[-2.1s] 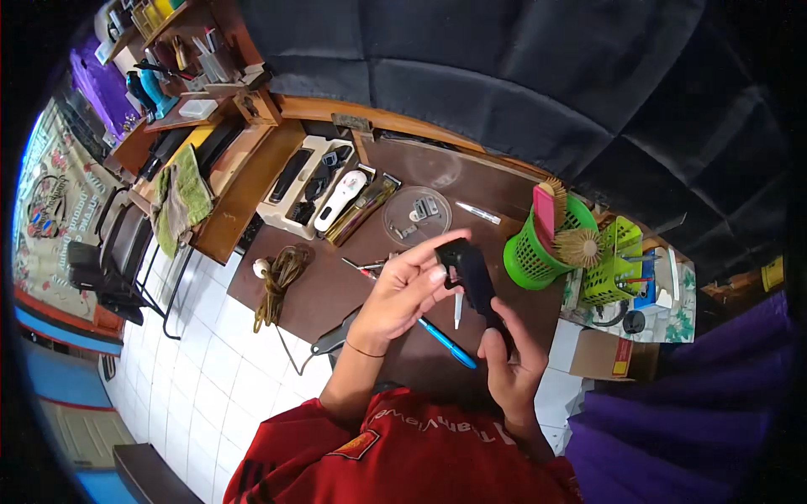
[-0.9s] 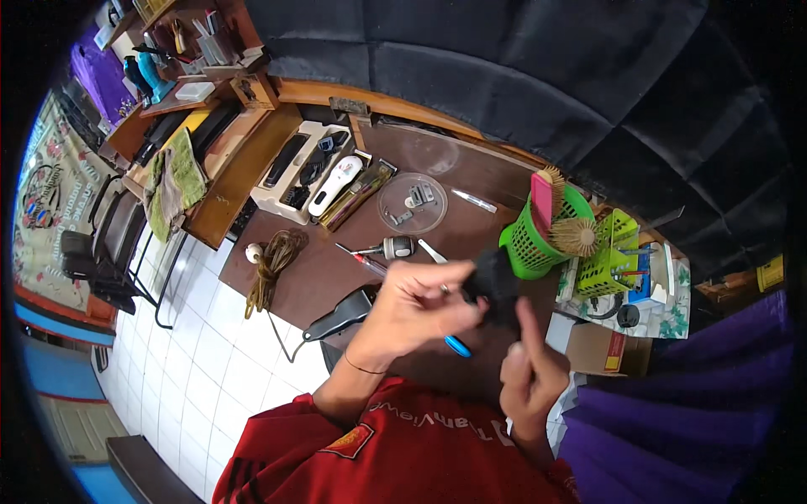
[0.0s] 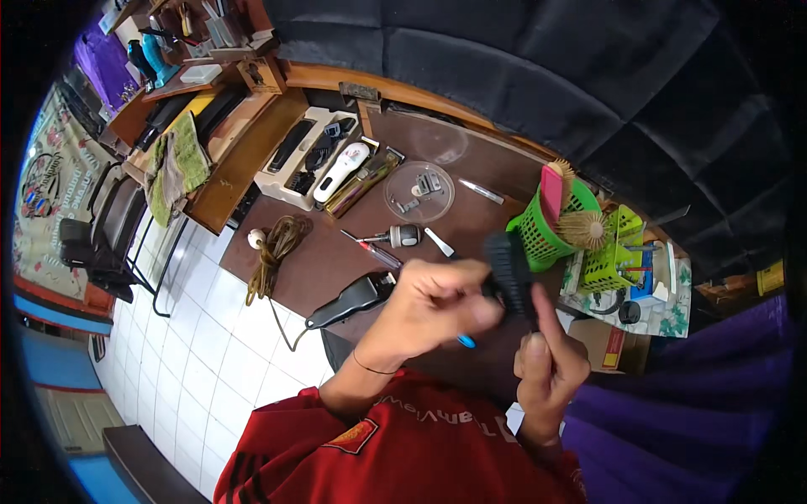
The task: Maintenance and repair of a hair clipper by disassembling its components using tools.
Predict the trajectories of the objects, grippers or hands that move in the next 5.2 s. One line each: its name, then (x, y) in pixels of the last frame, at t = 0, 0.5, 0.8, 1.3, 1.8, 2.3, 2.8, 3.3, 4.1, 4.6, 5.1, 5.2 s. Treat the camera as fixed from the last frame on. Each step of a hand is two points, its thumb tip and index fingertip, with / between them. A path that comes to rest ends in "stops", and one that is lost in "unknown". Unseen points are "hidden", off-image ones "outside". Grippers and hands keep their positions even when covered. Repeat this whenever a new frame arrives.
black cleaning brush: (517, 287) (521, 275) (518, 267) (508, 270) (511, 276) (574, 256) (535, 319) (510, 308) (484, 287) (481, 286) (488, 270) (491, 270)
black clipper front cover piece: (492, 290) (505, 302) (494, 281) (478, 288) (478, 287) (469, 292) (480, 280) (466, 266) (457, 270) (452, 265) (337, 279) (346, 295)
left hand: (488, 298)/(494, 290) (488, 313)/(498, 278) (495, 307)/(491, 302) (454, 298)/(488, 278) (440, 265)/(481, 264) (424, 300)/(486, 277) (458, 304)/(498, 254) (478, 286)/(484, 234) (480, 313)/(494, 259) (478, 310)/(485, 259) (345, 296)/(329, 267) (366, 301)/(347, 267)
right hand: (530, 343)/(530, 294) (526, 333)/(527, 282) (533, 332)/(529, 282) (520, 330)/(516, 282) (527, 332)/(520, 284) (579, 305)/(582, 260) (550, 359)/(551, 307) (538, 350)/(538, 302) (513, 343)/(510, 297) (514, 321)/(513, 279) (489, 286)/(497, 262) (489, 289)/(497, 266)

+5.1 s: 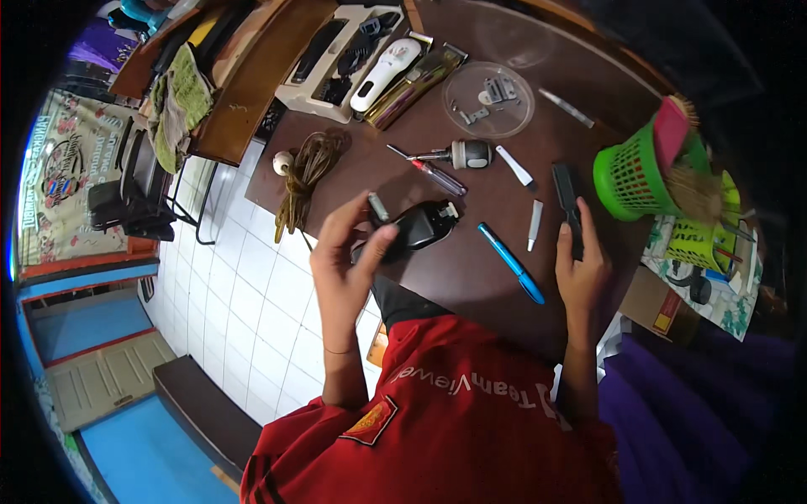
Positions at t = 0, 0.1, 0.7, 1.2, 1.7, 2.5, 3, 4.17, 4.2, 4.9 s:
black clipper front cover piece: (378, 210) (390, 231) (438, 221) (453, 229) (442, 221) (440, 210) (441, 220) stops
left hand: (389, 232)/(368, 195) (416, 238)/(392, 194) (446, 240)/(428, 198) (454, 252)/(432, 184) (443, 250)/(412, 192) (439, 230)/(426, 200) (447, 235)/(431, 207) (447, 250)/(427, 209) (448, 249)/(429, 209) (439, 236)/(430, 205)
right hand: (568, 226)/(580, 198) (567, 229)/(580, 203) (589, 235)/(595, 215) (535, 253)/(544, 214) (457, 234)/(461, 206) (467, 211)/(457, 189) (463, 232)/(454, 209) (466, 238)/(450, 204) (468, 238)/(451, 205) (467, 229)/(451, 199)

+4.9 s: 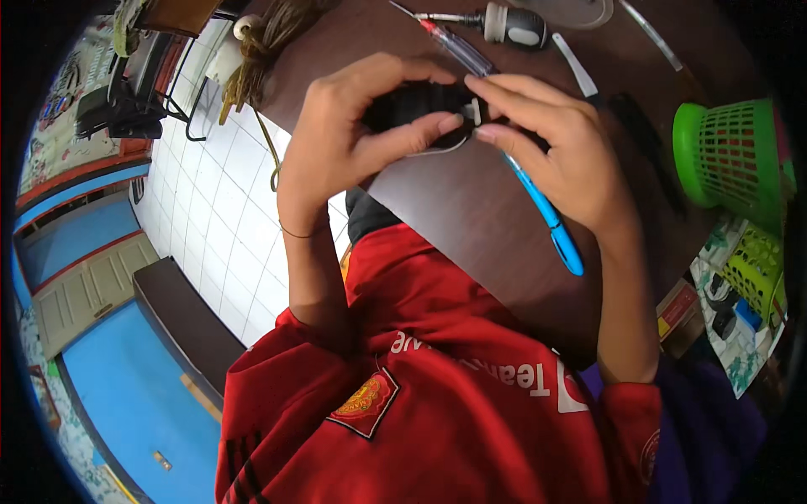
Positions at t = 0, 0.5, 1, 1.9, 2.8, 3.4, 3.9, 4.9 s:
black clipper front cover piece: (459, 110) (462, 105) (465, 93) (467, 95) (450, 87) (481, 101) (475, 123) (479, 134)
black corded hair clipper body: (405, 111) (408, 102) (414, 95) (414, 98) (413, 103) (423, 112) (424, 131) (414, 144)
left hand: (442, 130)/(438, 81) (441, 141)/(446, 50) (463, 141)/(464, 64) (444, 145)/(446, 90) (442, 119)/(449, 61) (477, 129)/(469, 84) (469, 164)/(460, 102) (481, 165)/(470, 130)
right hand: (488, 132)/(473, 81) (485, 126)/(470, 80) (482, 112)/(472, 79) (509, 87)/(479, 68) (489, 126)/(512, 71) (490, 133)/(523, 93) (497, 153)/(519, 107) (487, 88)/(465, 64)

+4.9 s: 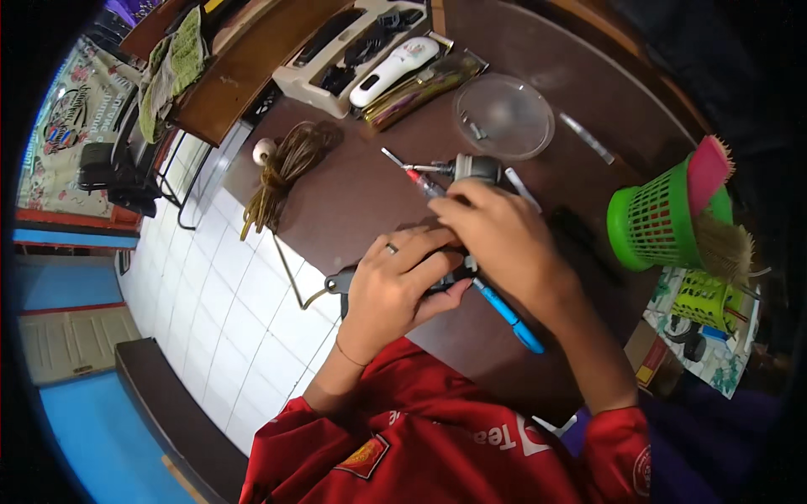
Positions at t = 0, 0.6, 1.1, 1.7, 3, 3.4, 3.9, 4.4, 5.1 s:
screwdriver with clear and red handle: (424, 183) (423, 187) (405, 184) (587, 138) (571, 136) (581, 137) (547, 284) (548, 284) (544, 275)
stubby grey and black screwdriver: (473, 169) (473, 169) (457, 151) (479, 165) stops
right hand: (463, 223)/(445, 203) (448, 208)/(447, 187) (438, 202)/(415, 183) (597, 130)/(599, 128) (572, 130)/(574, 130) (593, 137)/(592, 134) (567, 287)/(569, 265) (574, 285)/(568, 268) (568, 274)/(562, 261)

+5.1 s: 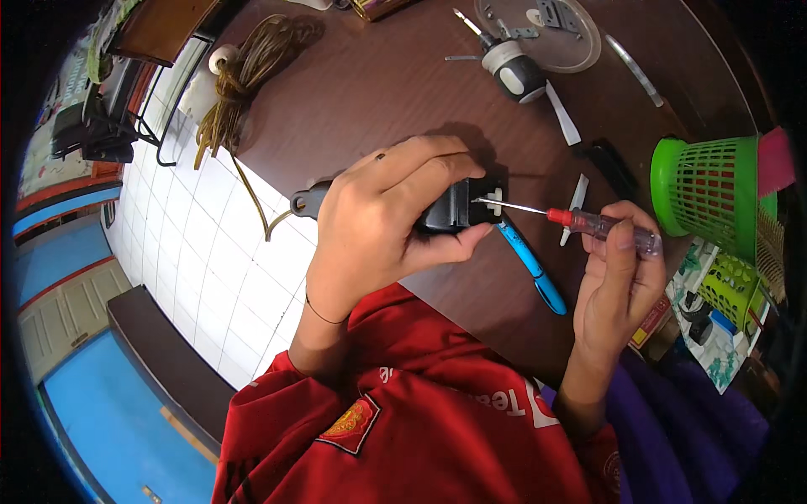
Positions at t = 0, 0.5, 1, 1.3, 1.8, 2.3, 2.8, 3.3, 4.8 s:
right hand: (614, 227)/(604, 208) (599, 232)/(599, 214) (608, 251)/(617, 225) (610, 243)/(631, 214) (604, 230)/(622, 196) (600, 227)/(622, 193) (614, 224)/(625, 194) (609, 224)/(623, 198) (604, 248)/(605, 182)

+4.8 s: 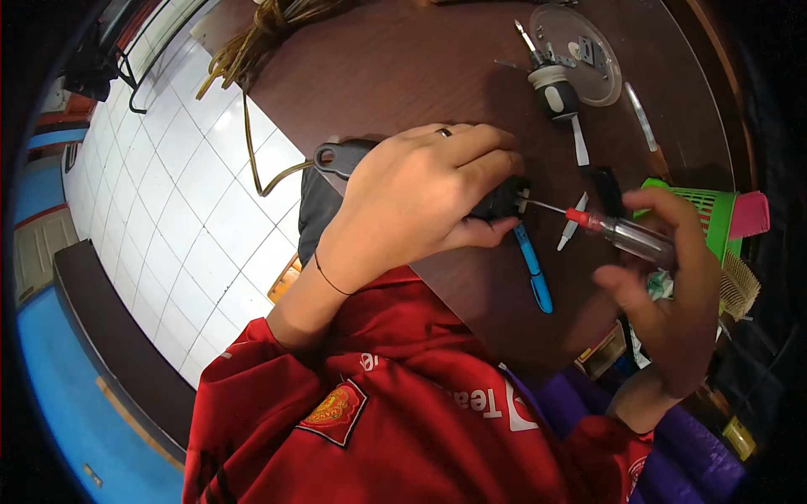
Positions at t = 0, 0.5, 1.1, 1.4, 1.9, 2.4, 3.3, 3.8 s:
black clipper front cover piece: (511, 198) (511, 201) (507, 207) (508, 201) (517, 207) (505, 196) (498, 180) (495, 187)
screwdriver with clear and red handle: (601, 226) (595, 228) (591, 234) (578, 230) (596, 227) (648, 149) (610, 103) (642, 109)
left hand: (500, 223)/(511, 170) (499, 223)/(517, 171) (495, 229)/(501, 158) (493, 221)/(477, 160) (494, 230)/(478, 175) (498, 221)/(477, 158) (497, 203)/(484, 136) (489, 211)/(486, 142)
right hand: (612, 254)/(624, 202) (609, 257)/(611, 218) (606, 260)/(595, 219) (593, 262)/(573, 220) (591, 241)/(582, 216) (642, 164)/(645, 150) (605, 103)/(607, 95) (638, 118)/(640, 100)

